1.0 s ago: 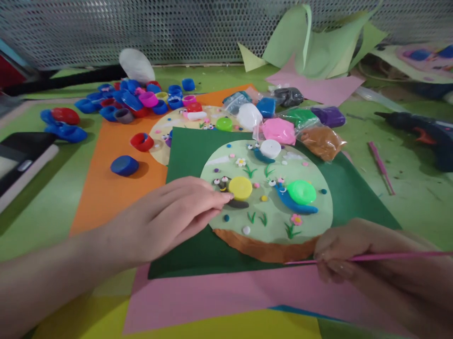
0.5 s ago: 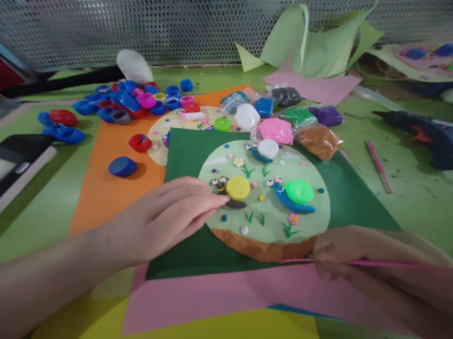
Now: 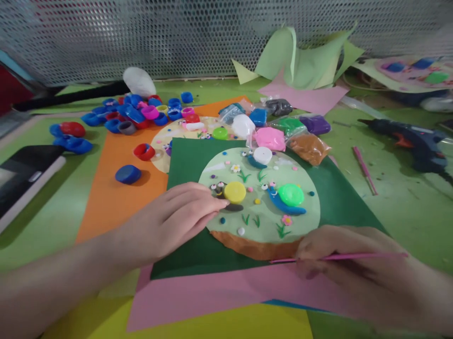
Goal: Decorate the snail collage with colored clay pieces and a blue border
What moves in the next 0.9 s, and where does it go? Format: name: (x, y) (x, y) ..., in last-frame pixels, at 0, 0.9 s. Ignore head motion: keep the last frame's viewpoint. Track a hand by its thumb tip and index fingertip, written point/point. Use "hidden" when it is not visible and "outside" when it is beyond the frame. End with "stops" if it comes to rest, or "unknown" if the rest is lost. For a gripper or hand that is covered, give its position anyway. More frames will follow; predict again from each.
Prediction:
pink clay sculpting tool: (340, 257) (343, 199)
left hand: (209, 214)/(224, 206) (272, 270)/(290, 249)
right hand: (312, 266)/(307, 274) (323, 199)/(340, 212)

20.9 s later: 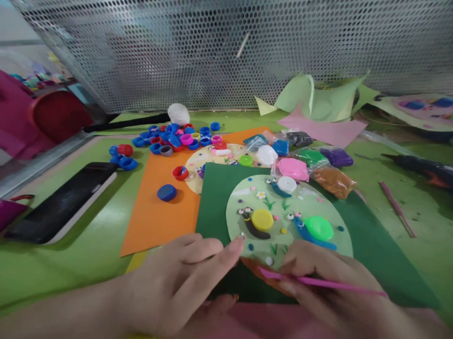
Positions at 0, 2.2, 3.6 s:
pink clay sculpting tool: (322, 283) (312, 305) (297, 292)
left hand: (229, 287)/(238, 241) (208, 304)/(240, 230) (218, 263)/(243, 241)
right hand: (282, 272)/(293, 290) (279, 288)/(295, 316) (269, 278)/(276, 302)

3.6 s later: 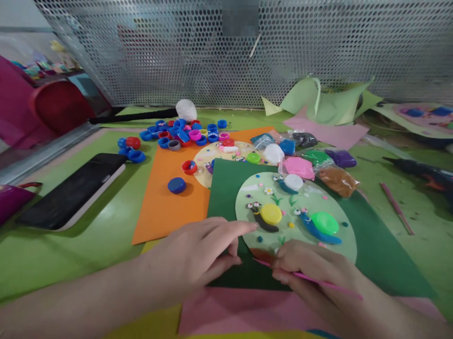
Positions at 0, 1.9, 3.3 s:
pink clay sculpting tool: (308, 278) hidden (334, 265)
round pink paper sheet: hidden (167, 318) (178, 265)
left hand: (229, 253)/(255, 232) outside/(144, 296) outside/(275, 280)

